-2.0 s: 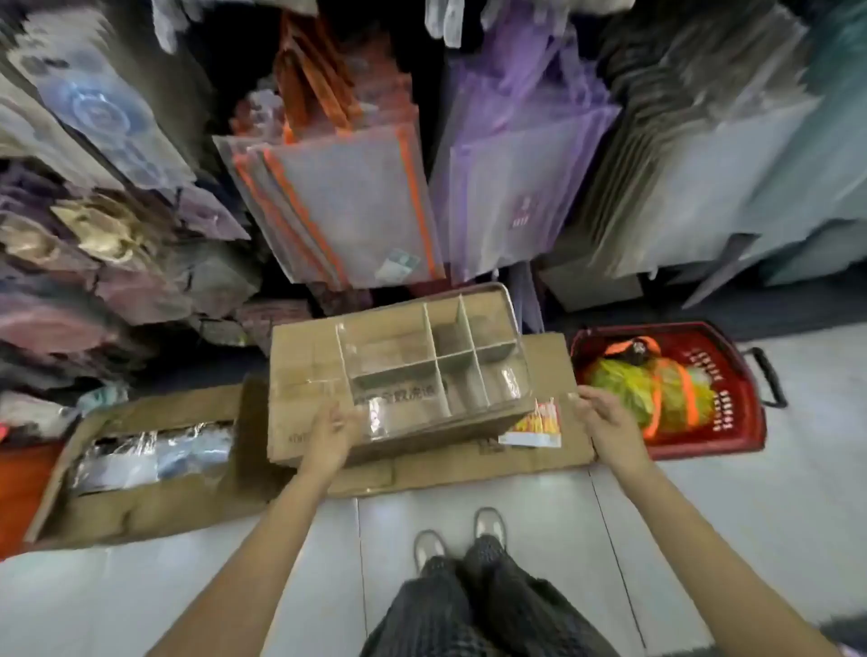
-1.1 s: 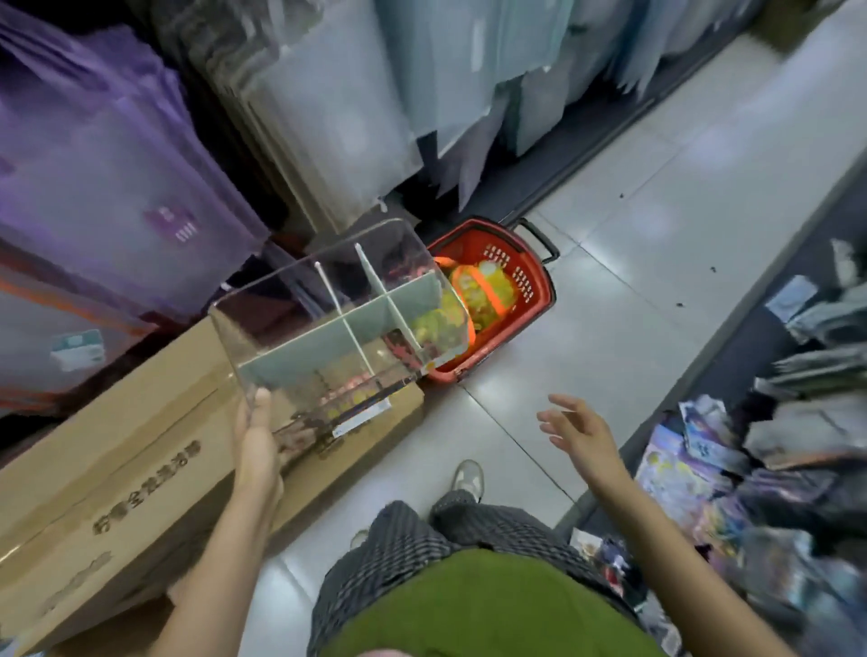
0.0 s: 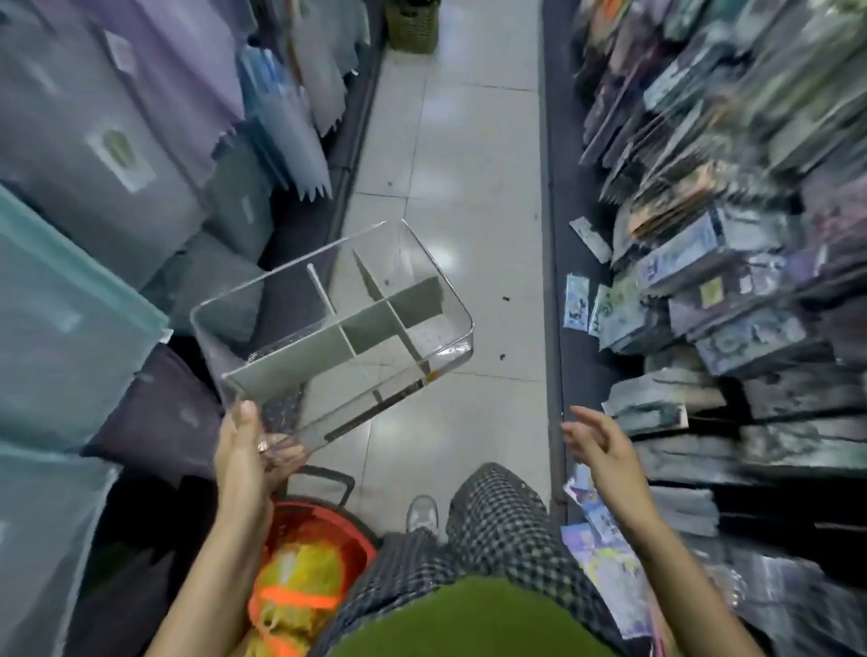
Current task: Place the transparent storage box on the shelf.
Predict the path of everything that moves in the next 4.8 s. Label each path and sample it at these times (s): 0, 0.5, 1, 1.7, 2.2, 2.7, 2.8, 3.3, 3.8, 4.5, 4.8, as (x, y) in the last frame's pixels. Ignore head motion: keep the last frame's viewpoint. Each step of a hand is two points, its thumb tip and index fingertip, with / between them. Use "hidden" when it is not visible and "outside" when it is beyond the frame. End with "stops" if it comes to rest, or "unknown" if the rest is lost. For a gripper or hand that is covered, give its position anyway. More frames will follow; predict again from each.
clear storage box with dividers: (335, 339) (422, 90) outside outside outside outside outside outside outside outside outside
left hand: (250, 401)/(261, 398) (354, 116)/(353, 118) outside outside outside outside outside outside outside outside outside
right hand: (573, 425)/(566, 412) (586, 152)/(581, 148) outside outside outside outside outside outside outside outside outside

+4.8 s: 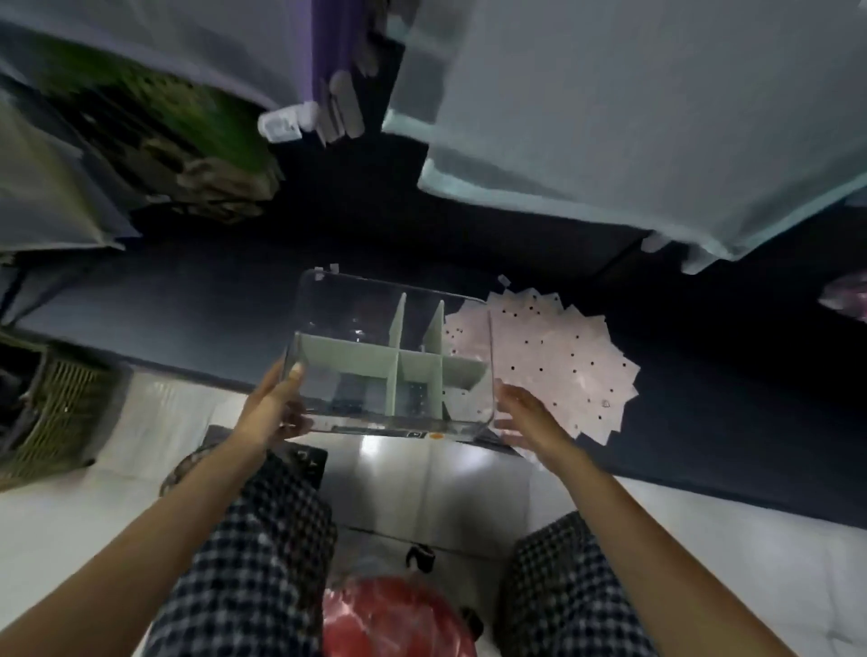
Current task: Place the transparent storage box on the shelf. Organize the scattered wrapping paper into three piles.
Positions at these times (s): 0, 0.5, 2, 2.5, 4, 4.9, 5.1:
clear storage box with dividers: (390, 358) (373, 338) (331, 323) stops
large polka-dot plastic bag: hidden hidden (491, 379) (491, 370) (443, 392) (435, 385) (435, 385)
left hand: (300, 365)/(301, 361) (317, 354)/(289, 346) (407, 399)/(400, 373) (451, 415)/(448, 389) (430, 398)/(430, 366) (437, 402)/(442, 374) (438, 406)/(444, 380)
right hand: (494, 383)/(494, 389) (423, 361)/(421, 364) (547, 414)/(561, 386) (484, 404)/(487, 381) (496, 396)/(497, 372) (539, 375)/(529, 373) (534, 339)/(530, 343)

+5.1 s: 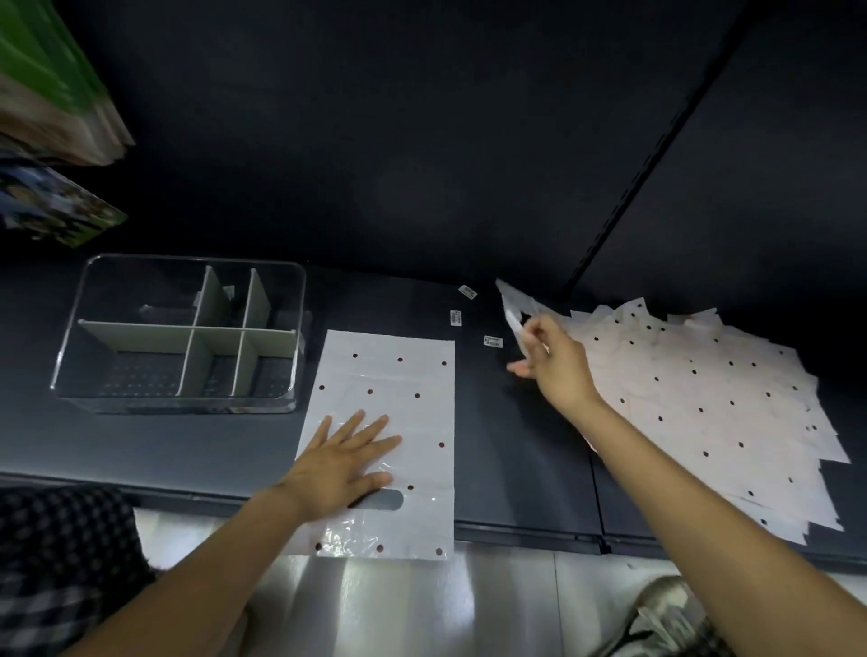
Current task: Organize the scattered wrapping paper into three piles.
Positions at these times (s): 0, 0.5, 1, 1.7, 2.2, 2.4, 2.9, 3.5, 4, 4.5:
large polka-dot plastic bag: (562, 355) (411, 428) (377, 442) (387, 429) (387, 429) (387, 429) (387, 429) (387, 429) (387, 429) hidden
small polka-dot plastic bag: hidden hidden hidden (510, 424) (465, 567) (516, 475) (549, 461) (570, 467) stops
large polka-dot plastic bag: hidden hidden hidden hidden hidden hidden (732, 433) (704, 429) (462, 466) (377, 430)
left hand: (388, 473)/(397, 430) (344, 401)/(333, 389) (395, 474)/(394, 424) (440, 426)/(435, 401) (449, 492)/(462, 505) (478, 414)/(495, 396) (496, 499)/(515, 459) (492, 508)/(506, 468) (419, 408)/(390, 367) (388, 389)/(384, 343)
right hand: (527, 334)/(522, 341) (433, 495)/(446, 500) (457, 456)/(450, 450) (463, 450)/(461, 453) (463, 490)/(464, 479) (526, 423)/(540, 446) (627, 452)/(653, 434) (631, 438)/(629, 446) (553, 403)/(554, 397) (672, 422)/(691, 408)

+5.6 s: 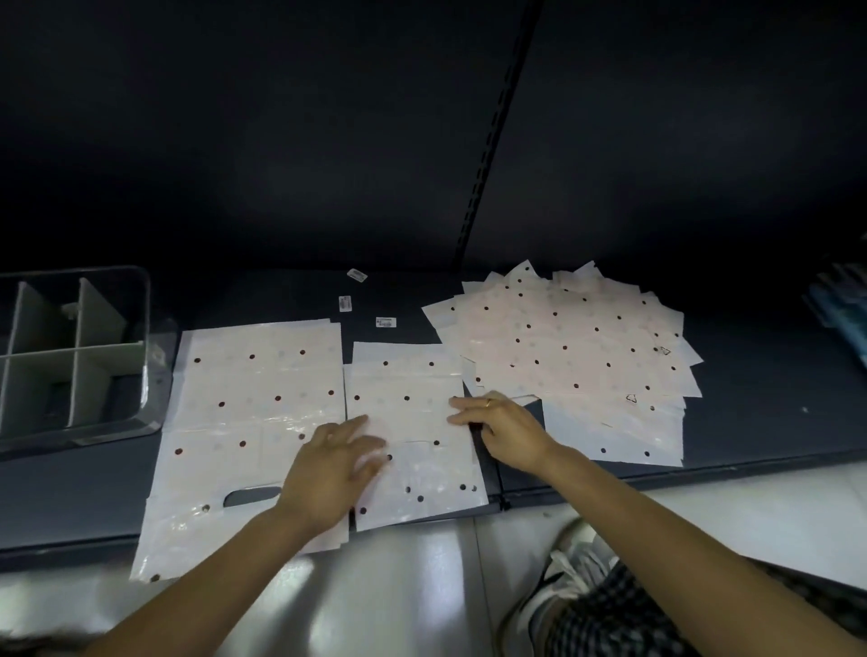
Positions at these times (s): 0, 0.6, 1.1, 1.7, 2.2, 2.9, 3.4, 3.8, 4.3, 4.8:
large polka-dot plastic bag: (596, 359) (596, 363) (435, 407) (277, 442) (258, 450) (253, 434) (245, 430) stops
small polka-dot plastic bag: hidden hidden hidden (612, 355) (607, 354) (591, 355) (412, 419) (409, 435) (384, 409) hidden
large polka-dot plastic bag: hidden hidden hidden hidden hidden hidden hidden (605, 359) (492, 413) (326, 441)
left hand: (382, 452)/(387, 434) (414, 501)/(422, 459) (393, 409)/(367, 373) (224, 390)/(197, 362) (269, 396)/(241, 370) (317, 386)/(304, 345) (386, 416)/(364, 387) (371, 400)/(333, 352) (465, 442)/(443, 386) (278, 400)/(270, 332)
right hand: (490, 422)/(452, 414) (560, 371)/(560, 373) (399, 386)/(398, 396) (550, 371)/(573, 352) (573, 374)/(573, 387) (564, 359)/(568, 369) (457, 339)/(453, 353) (572, 393)/(576, 388) (496, 348)/(498, 361) (560, 373)/(581, 356)

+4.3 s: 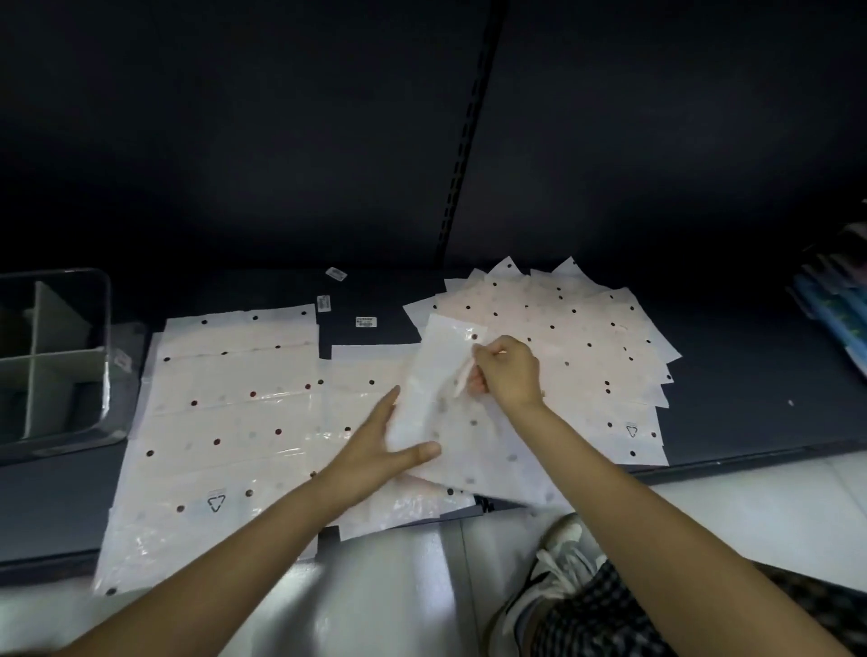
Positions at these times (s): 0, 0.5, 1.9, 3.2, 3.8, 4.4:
large polka-dot plastic bag: (474, 413) (302, 447) (218, 431) stops
small polka-dot plastic bag: hidden (591, 350) (384, 436) hidden hidden hidden
small polka-dot plastic bag: hidden hidden (584, 351) (383, 430) (389, 432) (389, 435)
left hand: (442, 446)/(421, 388) (251, 405)/(243, 335) (337, 404)/(321, 358) (350, 399)/(333, 360) (394, 417)/(390, 380) (400, 473)/(401, 424)
right hand: (477, 347)/(478, 361) (544, 371)/(565, 353) (560, 368)/(573, 354) (513, 367)/(534, 351) (474, 344)/(480, 343) (517, 364)/(515, 367)

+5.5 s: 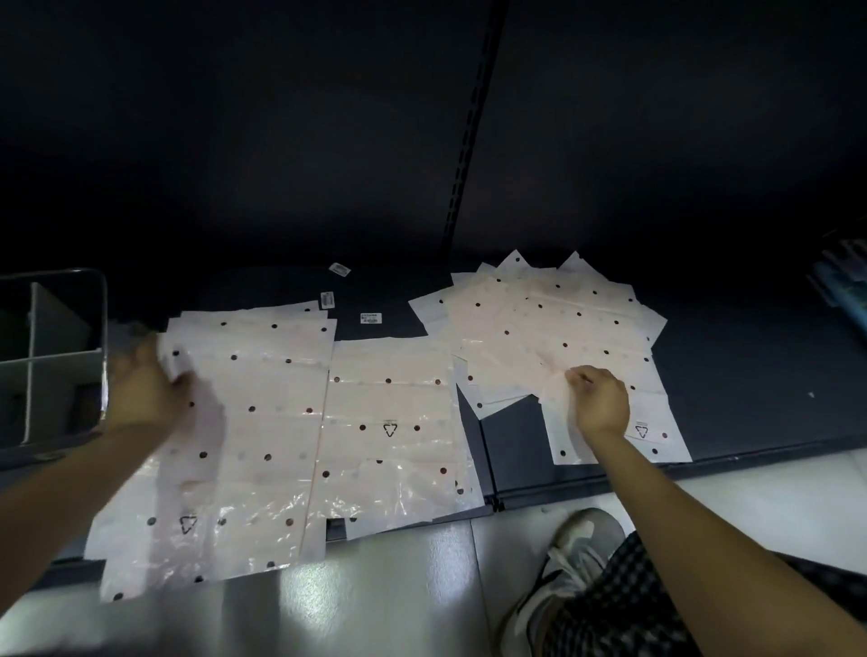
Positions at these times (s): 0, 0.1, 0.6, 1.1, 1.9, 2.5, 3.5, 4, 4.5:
large polka-dot plastic bag: (230, 447) (228, 448) (207, 442) hidden hidden hidden hidden hidden hidden
large polka-dot plastic bag: (589, 366) (568, 359) (374, 407) (249, 419) (227, 368) hidden hidden hidden hidden
large polka-dot plastic bag: hidden hidden (554, 344) (554, 347) (349, 419) (260, 414) (255, 345) hidden hidden
large polka-dot plastic bag: hidden hidden (622, 414) (622, 414) (622, 414) (608, 395) (255, 465) (247, 442) (233, 435)
small polka-dot plastic bag: hidden hidden hidden hidden hidden hidden (530, 340) (514, 343) (398, 392)
left hand: (183, 376)/(153, 338) (226, 377)/(198, 341) (321, 378)/(322, 368) (184, 434)/(181, 391) (269, 419)/(286, 390) (216, 446)/(203, 410) (200, 405)/(215, 406) (289, 474)/(289, 415) (412, 448)/(360, 350)
right hand: (576, 372)/(571, 376) (558, 359)/(551, 361) (367, 393)/(361, 386) (521, 374)/(522, 369) (396, 420)/(389, 405) (573, 379)/(569, 384) (560, 383)/(580, 365) (524, 361)/(522, 357) (399, 335)/(391, 331)

